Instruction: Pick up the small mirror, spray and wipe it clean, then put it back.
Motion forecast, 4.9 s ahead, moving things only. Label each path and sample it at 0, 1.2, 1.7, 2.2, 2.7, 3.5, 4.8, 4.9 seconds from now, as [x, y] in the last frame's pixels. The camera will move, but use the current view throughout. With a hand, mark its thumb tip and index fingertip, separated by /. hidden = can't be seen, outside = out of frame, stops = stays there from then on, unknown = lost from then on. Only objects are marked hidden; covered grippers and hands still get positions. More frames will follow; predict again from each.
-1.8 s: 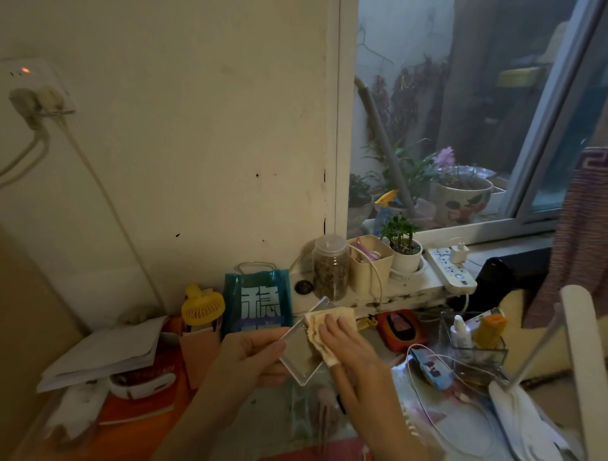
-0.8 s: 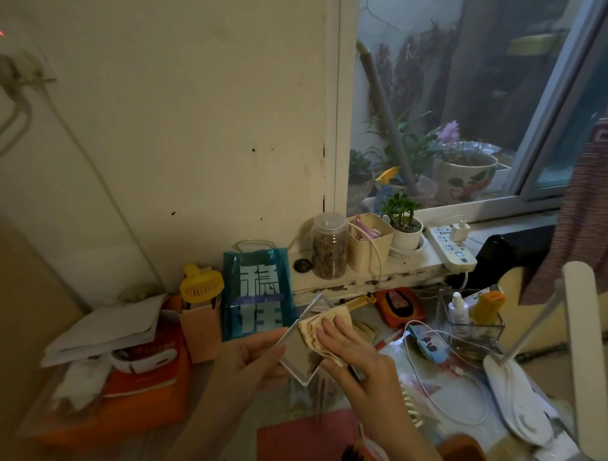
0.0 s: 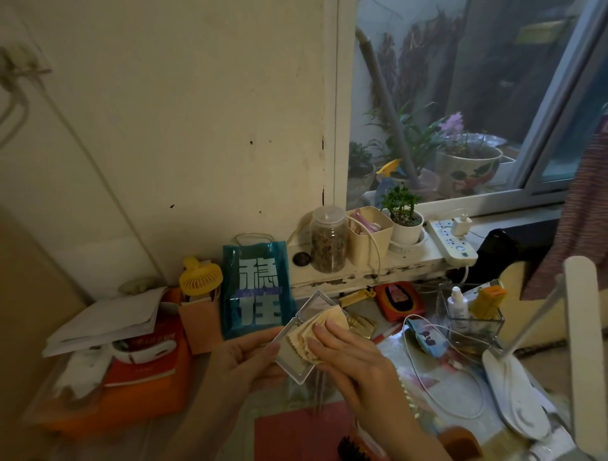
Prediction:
small white folding mirror: [304, 337] [297, 381] [291, 391] [292, 390] [292, 398] [291, 403] outside outside
pale yellow wiping cloth: [317, 333] [341, 400] [332, 414] [315, 425] [317, 431] [322, 436] outside outside
left hand: [279, 347]/[289, 333] [270, 398]/[266, 376] [270, 401]/[262, 376] [279, 400]/[278, 364] [292, 407]/[284, 369] [298, 407]/[287, 367] outside outside
right hand: [319, 361]/[307, 335] [333, 367]/[327, 369] [326, 381]/[323, 393] [313, 388]/[310, 384] [317, 396]/[309, 388] [318, 407]/[304, 396] outside outside

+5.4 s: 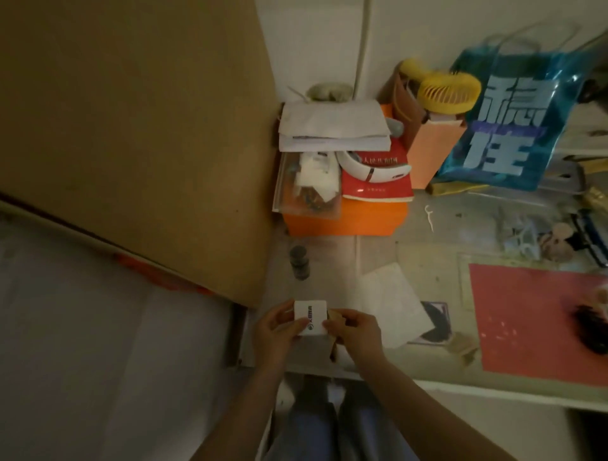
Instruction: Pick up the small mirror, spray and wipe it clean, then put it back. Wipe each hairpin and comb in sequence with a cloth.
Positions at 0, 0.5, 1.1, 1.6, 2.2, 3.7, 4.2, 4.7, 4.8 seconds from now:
small white folding mirror: [311, 317] [308, 319] [305, 316] [307, 316] [292, 315] [292, 315] hidden hidden hidden
pale yellow wiping cloth: [335, 333] [318, 336] [330, 328] [346, 330] [441, 335] outside outside outside outside
large black claw hair clip: [592, 329] [592, 329] [592, 329] [592, 329] [592, 329] [604, 339] outside outside outside
left hand: [308, 321]/[296, 304] [304, 317]/[295, 306] [300, 315]/[292, 303] [305, 317]/[296, 305] [361, 312]/[355, 287] outside/[606, 309] outside outside outside
right hand: [325, 319]/[326, 315] [318, 319]/[320, 313] [339, 320]/[340, 315] [353, 324]/[356, 319] [447, 333]/[449, 333] outside outside outside outside

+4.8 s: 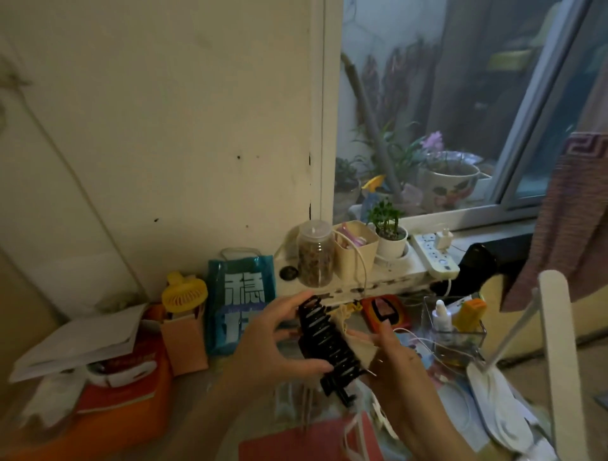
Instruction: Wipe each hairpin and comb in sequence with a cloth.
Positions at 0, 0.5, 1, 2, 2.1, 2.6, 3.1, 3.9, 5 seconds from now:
pale yellow wiping cloth: [355, 340] [345, 333] [343, 328] [305, 281] [306, 294] [307, 341] [341, 331] [336, 329] [320, 288]
large black claw hair clip: [328, 340] [317, 320] [318, 311] [304, 316] [302, 319] [291, 291] [309, 316] [309, 316] [303, 339]
left hand: [334, 368]/[318, 291] [329, 359]/[321, 267] [309, 332]/[314, 304] [294, 325]/[298, 291] [288, 323]/[295, 291] [277, 314]/[279, 281] [291, 337]/[302, 293] [293, 329]/[301, 299] [292, 346]/[296, 313]
right hand: [374, 323]/[341, 336] [338, 352]/[331, 322] [321, 343]/[337, 306] [315, 308]/[305, 265] [316, 319]/[303, 278] [317, 359]/[298, 320] [353, 274]/[316, 292] [332, 339]/[325, 326] [329, 297]/[312, 285]

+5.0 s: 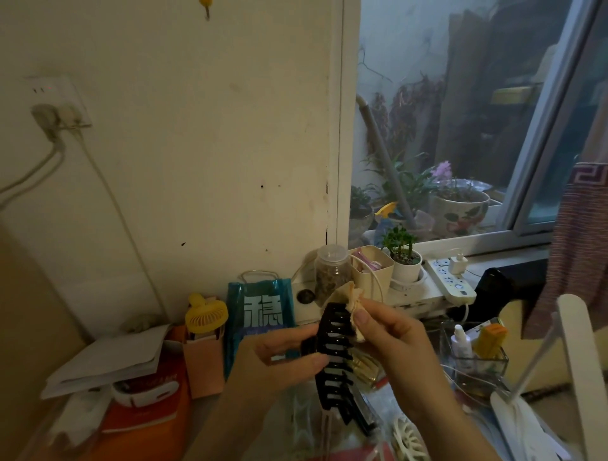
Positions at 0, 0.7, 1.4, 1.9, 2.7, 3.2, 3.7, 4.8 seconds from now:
pale yellow wiping cloth: [349, 306] [351, 379] [357, 388] [313, 430] outside outside outside outside
large black claw hair clip: [334, 354] [322, 339] [316, 430] outside outside outside outside outside
left hand: [325, 359]/[331, 327] [307, 340]/[310, 314] [303, 403]/[314, 384] [261, 460]/[265, 450] outside outside outside outside
right hand: [357, 314]/[341, 303] [352, 391]/[337, 384] [345, 408]/[345, 386] [298, 447]/[300, 429] outside outside outside outside

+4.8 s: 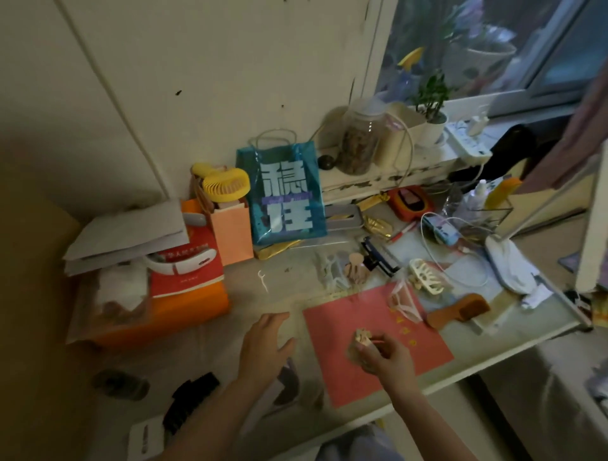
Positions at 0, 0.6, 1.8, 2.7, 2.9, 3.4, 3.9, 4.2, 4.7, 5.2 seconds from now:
pale yellow wiping cloth: [361, 348] [426, 300] [419, 225] [455, 204] [457, 212] [461, 220] [458, 223] [475, 211] stops
pale blue star-shaped hair clip: [333, 270] [333, 270] [379, 234] [421, 218] [423, 217] [428, 215] [430, 213] [415, 217] [418, 229] [416, 228]
left hand: [295, 333]/[288, 309] [342, 264]/[326, 258] [376, 223]/[380, 221] [425, 208]/[432, 201] [423, 206]/[431, 199] [440, 220]/[433, 202] [445, 223]/[431, 200] [430, 217]/[408, 201] [430, 223]/[418, 207] [433, 226]/[420, 210]
right hand: [356, 344]/[361, 341] [424, 299]/[425, 293] [421, 224]/[419, 223] [449, 204]/[431, 205] [450, 213]/[435, 213] [476, 220]/[426, 225] [470, 218]/[421, 225] [475, 212]/[459, 209] [463, 208]/[470, 198] [473, 204]/[459, 206]

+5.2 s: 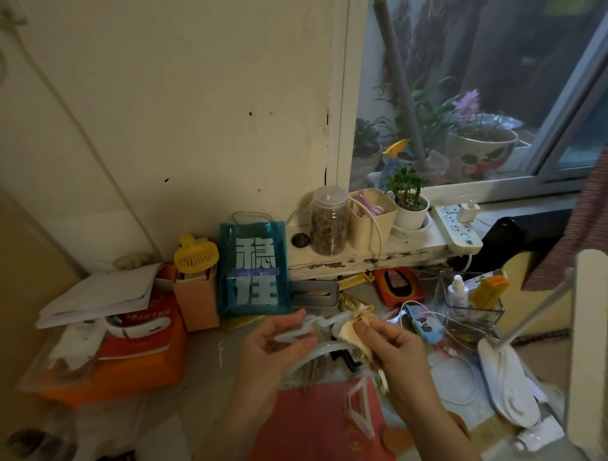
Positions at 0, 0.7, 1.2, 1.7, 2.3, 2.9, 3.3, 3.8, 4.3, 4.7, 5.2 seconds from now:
pale yellow wiping cloth: [357, 330] [345, 336] [354, 331] [361, 313] [336, 338] [359, 332] [339, 328] [338, 342] [331, 359] [281, 401] [258, 410]
pale blue star-shaped hair clip: [318, 338] [315, 343] [321, 328] [314, 332] [312, 350] [311, 354] [320, 372] [321, 384] [321, 399] [273, 452] outside
left hand: [315, 344]/[307, 323] [316, 345]/[310, 324] [318, 343]/[311, 320] [308, 340]/[305, 329] [318, 339]/[314, 329] [308, 344]/[312, 334] [318, 357]/[326, 346] [311, 365]/[323, 359] [319, 404]/[311, 362] [273, 460]/[257, 411] outside/[183, 439]
right hand: [355, 326]/[347, 325] [341, 333]/[334, 330] [350, 329]/[344, 330] [362, 309]/[353, 306] [335, 334]/[330, 321] [359, 330]/[349, 324] [339, 326]/[328, 323] [335, 341]/[331, 323] [332, 350]/[322, 344] [279, 393]/[271, 391] [257, 400]/[256, 404]

